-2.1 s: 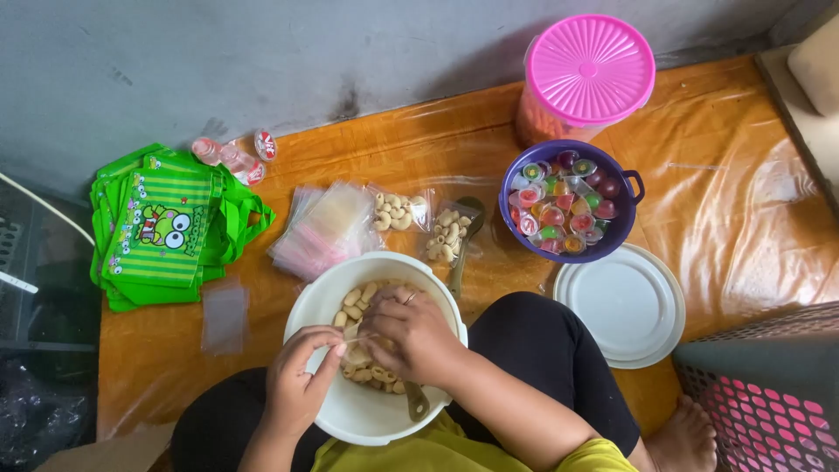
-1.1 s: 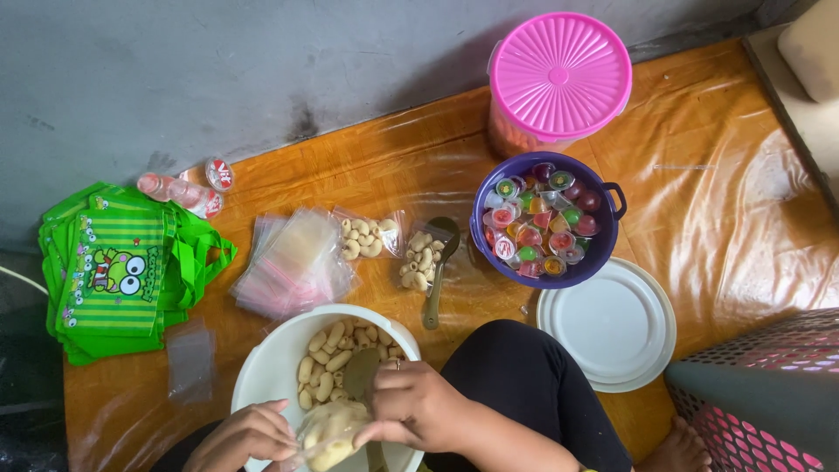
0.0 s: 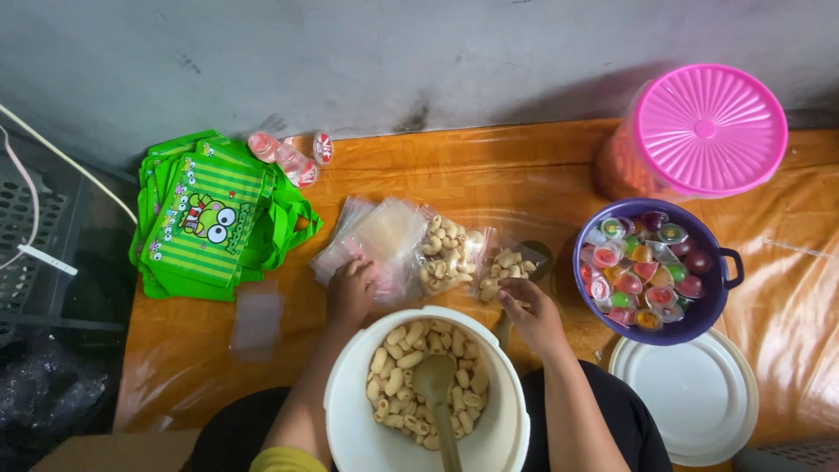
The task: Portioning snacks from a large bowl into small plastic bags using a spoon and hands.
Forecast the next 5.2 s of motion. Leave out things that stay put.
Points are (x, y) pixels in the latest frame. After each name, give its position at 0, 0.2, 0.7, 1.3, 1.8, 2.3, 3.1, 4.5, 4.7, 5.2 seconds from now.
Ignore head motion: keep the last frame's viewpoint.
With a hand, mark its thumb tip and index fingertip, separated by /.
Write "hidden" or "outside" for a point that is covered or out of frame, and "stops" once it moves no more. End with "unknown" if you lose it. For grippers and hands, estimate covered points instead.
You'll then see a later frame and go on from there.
clear bag filled with snacks: (448, 273) (448, 273) (448, 273) (480, 240) (500, 235) stops
clear bag filled with snacks: (447, 237) (447, 237) (447, 237) (458, 209) (459, 218) stops
small clear zip bag: hidden hidden hidden (419, 287) (427, 269) (388, 254) (418, 392) outside outside outside
left hand: (376, 283)/(373, 265) (372, 275)/(370, 271) (375, 280)/(351, 275) (387, 277)/(368, 250) (422, 294)/(425, 268) (366, 248)/(368, 248) (352, 387)/(354, 371) outside outside outside
right hand: (499, 296)/(500, 285) (496, 299)/(498, 287) (494, 301)/(494, 291) (456, 284)/(483, 249) (467, 297)/(474, 268) (464, 292)/(473, 264) (462, 381)/(456, 403) outside/(688, 443) outside outside

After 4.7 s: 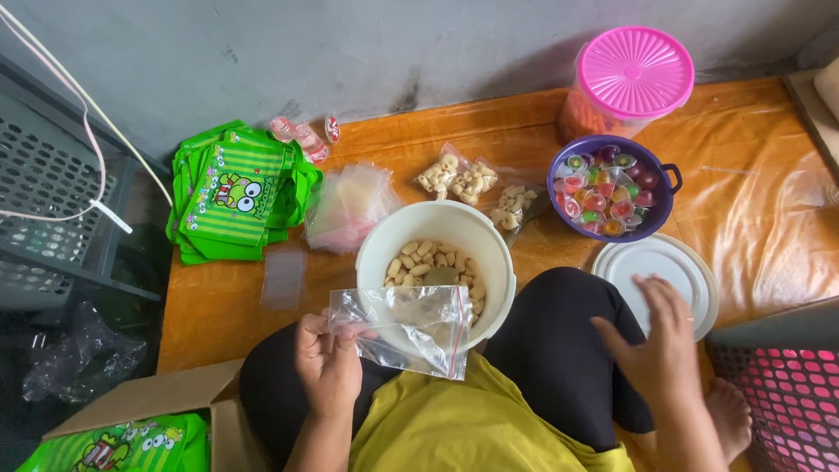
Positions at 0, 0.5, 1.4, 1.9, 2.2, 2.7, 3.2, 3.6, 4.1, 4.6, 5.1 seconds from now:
small clear zip bag: (400, 329) (409, 360) (415, 396) (382, 282) (389, 281) (395, 294) (397, 291) (402, 287) (379, 287) (371, 292) (381, 289)
olive green plastic spoon: (444, 294) (444, 294) (444, 294) (439, 296) (435, 271) (444, 279) (503, 306) (504, 287) (444, 301) (445, 298) (494, 282)
left hand: (352, 333)/(337, 331) (373, 368)/(361, 324) (424, 443)/(430, 362) (412, 285)/(371, 234) (425, 296)/(389, 246) (427, 305)/(401, 265) (424, 310)/(402, 259) (427, 311)/(408, 260) (409, 304)/(382, 253) (407, 308)/(377, 257) (414, 312)/(388, 254)
right hand: (598, 323)/(640, 279) (458, 356)/(445, 344) (465, 441)/(417, 433) (450, 314)/(442, 316) (446, 285)/(445, 286) (432, 299)/(446, 308) (528, 272)/(513, 292) (532, 292)/(512, 291) (444, 305)/(443, 305) (452, 283)/(448, 282) (518, 290)/(510, 275)

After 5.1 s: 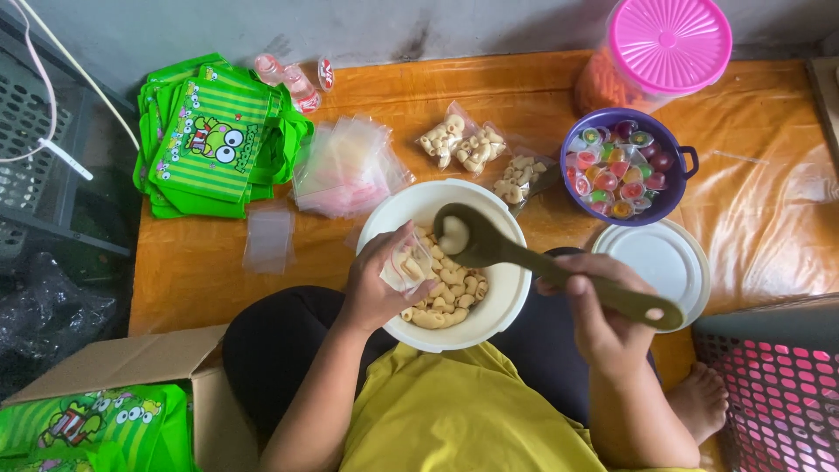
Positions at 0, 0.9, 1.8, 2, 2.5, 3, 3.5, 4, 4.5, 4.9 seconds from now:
olive green plastic spoon: (540, 265) (452, 276) (520, 270) (498, 277) (490, 268) (462, 289) (554, 258) (501, 254) (456, 296) (455, 290)
right hand: (571, 277)/(558, 258) (451, 271)/(455, 276) (532, 274)/(529, 262) (509, 291)/(503, 278) (506, 278)/(500, 271) (474, 287)/(472, 289) (598, 257)/(593, 248) (520, 270)/(511, 266) (461, 306)/(459, 295) (459, 291)/(459, 288)

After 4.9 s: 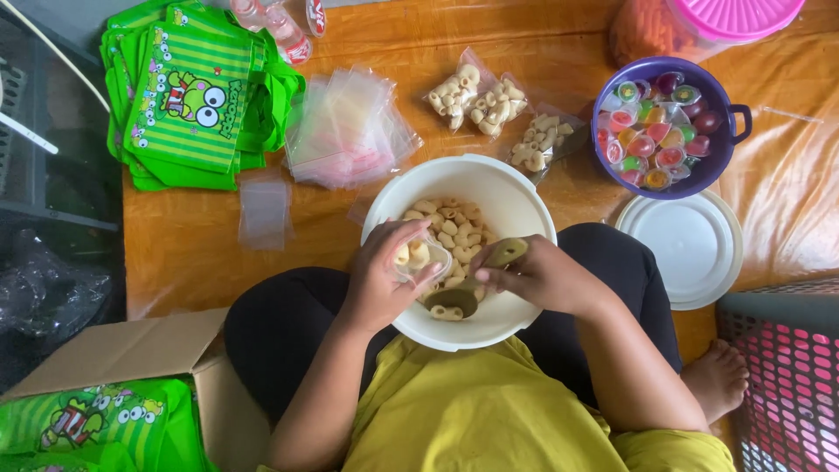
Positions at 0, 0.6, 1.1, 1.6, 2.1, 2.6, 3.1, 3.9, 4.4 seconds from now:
olive green plastic spoon: (475, 279) (579, 264) (500, 263) (473, 276) (601, 258) (519, 266) (476, 285) (495, 253) (471, 281)
left hand: (445, 269)/(431, 221) (431, 270)/(419, 210) (442, 270)/(416, 205) (440, 268)/(420, 213) (438, 273)/(423, 219) (443, 271)/(420, 211) (447, 277)/(425, 216) (423, 249)/(430, 227) (436, 259)/(416, 218)
right hand: (478, 278)/(477, 272) (611, 271)/(607, 258) (508, 269)/(496, 260) (477, 269)/(481, 277) (661, 265)/(650, 251) (528, 278)/(521, 268) (479, 293)/(472, 282) (507, 252)/(501, 246) (478, 279)/(473, 272)

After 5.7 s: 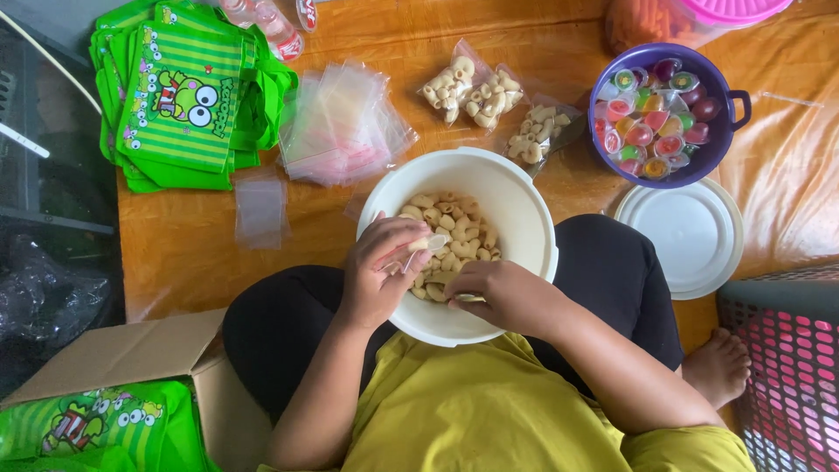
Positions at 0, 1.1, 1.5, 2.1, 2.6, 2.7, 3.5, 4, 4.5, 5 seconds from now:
small clear zip bag: (414, 249) (406, 255) (407, 248) (413, 253) (404, 244) (398, 238) (408, 241) (410, 243) stops
olive green plastic spoon: (454, 288) (526, 271) (509, 252) (463, 276) (489, 268) (505, 265) (487, 263) (451, 277) (542, 251) (547, 251)
left hand: (431, 254)/(431, 234) (437, 275)/(414, 209) (434, 265)/(415, 216) (436, 266)/(420, 217) (434, 265)/(404, 201) (431, 267)/(391, 198) (433, 262)/(404, 204) (428, 256)/(414, 213) (438, 270)/(415, 216) (435, 268)/(409, 211)
right hand: (460, 303)/(448, 296) (541, 294)/(534, 277) (521, 258)/(511, 252) (464, 276)/(460, 266) (507, 244)/(495, 247) (536, 231)/(521, 236) (489, 270)/(511, 271) (440, 281)/(438, 277) (597, 216)/(566, 221) (571, 286)/(561, 267)

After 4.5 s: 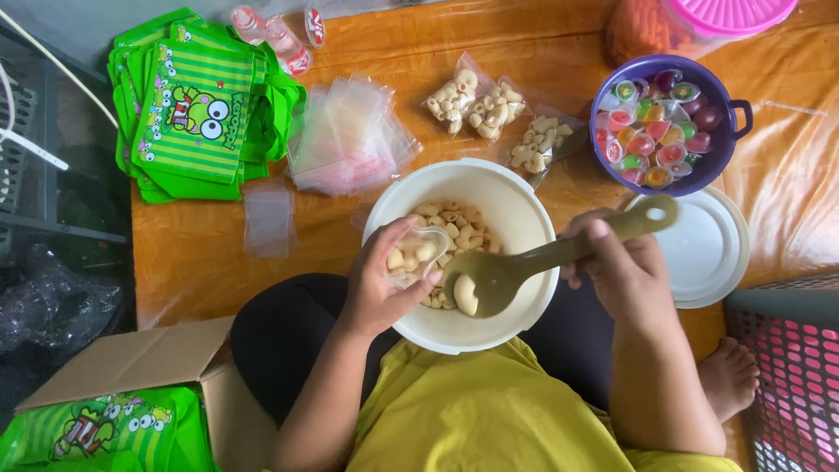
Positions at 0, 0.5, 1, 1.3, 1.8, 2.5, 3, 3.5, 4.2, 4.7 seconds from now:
olive green plastic spoon: (544, 258) (548, 258) (461, 302) (472, 288) (539, 263) (532, 269) (508, 264) (453, 288) (445, 301) (457, 284)
left hand: (441, 277)/(418, 224) (438, 275)/(413, 219) (443, 274)/(421, 224) (443, 275)/(422, 226) (438, 272)/(411, 217) (435, 278)/(421, 219) (432, 266)/(429, 229) (428, 261)/(436, 249) (429, 268)/(398, 208) (426, 266)/(395, 208)
right hand: (598, 223)/(568, 228) (572, 292)/(562, 274) (467, 314)/(456, 311) (477, 292)/(470, 284) (586, 228)/(560, 233) (519, 293)/(529, 274) (514, 280)/(506, 268) (445, 298)/(447, 301) (445, 303)/(439, 304) (449, 287)/(436, 286)

